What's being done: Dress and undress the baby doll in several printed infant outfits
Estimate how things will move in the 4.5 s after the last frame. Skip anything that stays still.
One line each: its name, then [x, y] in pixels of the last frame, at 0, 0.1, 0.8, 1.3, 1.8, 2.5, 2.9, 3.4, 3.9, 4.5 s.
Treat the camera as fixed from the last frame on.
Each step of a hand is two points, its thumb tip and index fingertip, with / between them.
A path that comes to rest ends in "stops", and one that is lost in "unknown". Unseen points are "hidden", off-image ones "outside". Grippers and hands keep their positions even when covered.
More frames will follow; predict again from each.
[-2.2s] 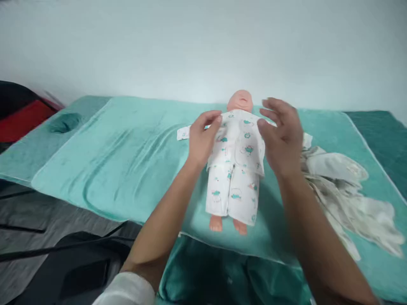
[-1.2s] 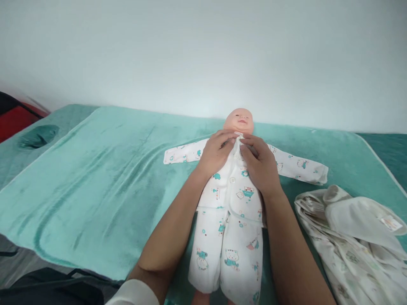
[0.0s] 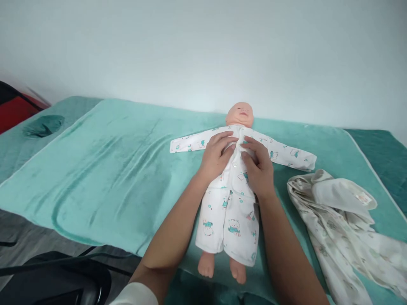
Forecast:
left hand: [234, 146]/[239, 141] [234, 147]/[239, 142] [236, 145]/[240, 143] [232, 148]/[244, 144] [232, 148]/[233, 149] [233, 148]/[237, 144] [231, 148]/[239, 145] [233, 150]/[235, 151] [235, 164]/[233, 163] [235, 161]/[231, 164]
right hand: [244, 153]/[241, 147] [245, 154]/[241, 149] [242, 153]/[236, 147] [246, 152]/[240, 147] [245, 153]/[238, 142] [238, 156]/[233, 146] [235, 156]/[236, 149] [244, 152]/[243, 152] [240, 157]/[239, 163] [237, 163]/[236, 164]

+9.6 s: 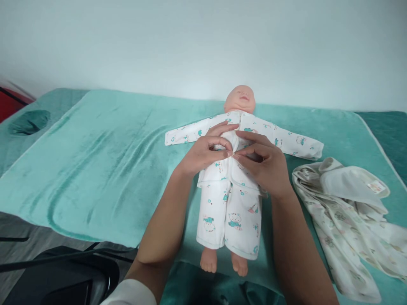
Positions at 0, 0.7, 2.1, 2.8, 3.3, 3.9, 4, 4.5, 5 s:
white baby shirt with teal print: [235, 148] [235, 148] [238, 149] [274, 151] [265, 152] [269, 153] [266, 153] [268, 152] [205, 149]
left hand: [231, 153]/[231, 157] [234, 154]/[234, 156] [218, 129]/[224, 122] [209, 129]/[215, 123] [210, 126]/[214, 121] [214, 125]/[220, 118] [214, 127]/[222, 119] [193, 128]/[202, 121] [195, 128]/[199, 122]
right hand: [236, 155]/[236, 157] [229, 153]/[237, 156] [239, 131]/[245, 136] [297, 135]/[299, 134] [265, 132]/[258, 122] [271, 134]/[263, 123] [262, 137]/[254, 123] [272, 142]/[266, 124] [203, 127]/[203, 126]

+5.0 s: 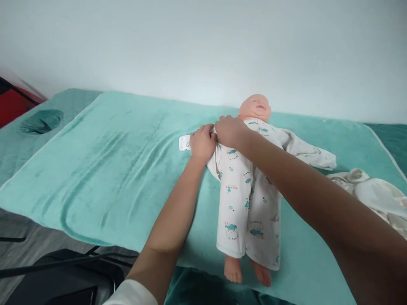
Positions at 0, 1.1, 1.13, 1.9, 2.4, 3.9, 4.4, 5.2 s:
baby doll: [252, 161] [261, 166] [260, 166] [255, 163] [260, 165] [241, 157] [237, 158] [239, 164]
white baby shirt with teal print: [219, 154] [223, 160] [222, 160] [215, 159] [283, 157] [272, 159] [267, 158] [279, 165]
left hand: [211, 134]/[214, 127] [203, 139]/[208, 127] [205, 139]/[209, 127] [207, 146]/[208, 132] [292, 143]/[287, 142] [269, 128]/[278, 123] [258, 126]/[267, 119] [282, 143]/[287, 131]
right hand: [220, 133]/[218, 131] [234, 133]/[234, 125] [233, 134]/[232, 126] [287, 147]/[281, 136] [295, 145]/[292, 135] [316, 150]/[308, 140] [307, 147]/[297, 143] [336, 139]/[329, 135]

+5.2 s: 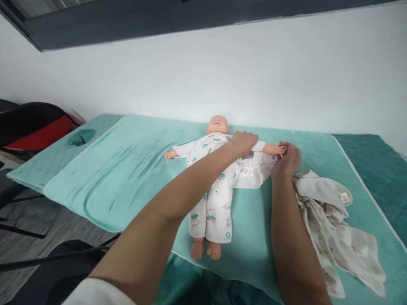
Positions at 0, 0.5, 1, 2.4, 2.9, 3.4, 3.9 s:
baby doll: [214, 167] [215, 170] [211, 168] [212, 166] [212, 166] [213, 155] [214, 155]
white baby shirt with teal print: [253, 169] [265, 166] stops
white baby pants with teal print: [212, 195] [212, 195] [202, 185] [207, 201] [206, 206] [205, 191] [207, 192]
left hand: [249, 151]/[254, 141] [207, 141]/[209, 138] [209, 147]/[207, 141] [202, 167]/[197, 173] [203, 187]/[197, 178] [204, 160]/[202, 161] [204, 167]/[202, 171]
right hand: [289, 147]/[285, 143] [241, 150]/[242, 143] [214, 145]/[222, 138] [223, 178]/[237, 170] [227, 174]/[237, 177] [228, 161]/[238, 164] [230, 164]/[237, 169]

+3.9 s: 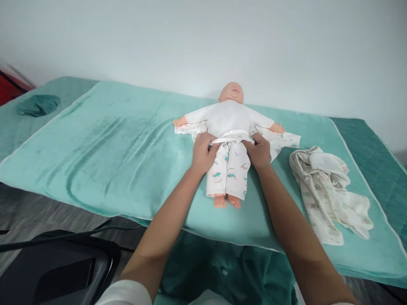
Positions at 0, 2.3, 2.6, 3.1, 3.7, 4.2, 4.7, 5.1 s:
left hand: [220, 141]/[216, 146] [211, 132]/[211, 130] [214, 135]/[210, 130] [211, 131]/[210, 129] [212, 125]/[214, 125] [212, 123]/[216, 124] [214, 127]/[214, 127] [208, 131]/[210, 132]
right hand: [244, 140]/[250, 145] [245, 138]/[249, 131] [232, 147]/[244, 131] [237, 143]/[247, 143] [253, 134]/[249, 140] [252, 128]/[243, 132] [250, 129]/[248, 133] [252, 136]/[251, 134]

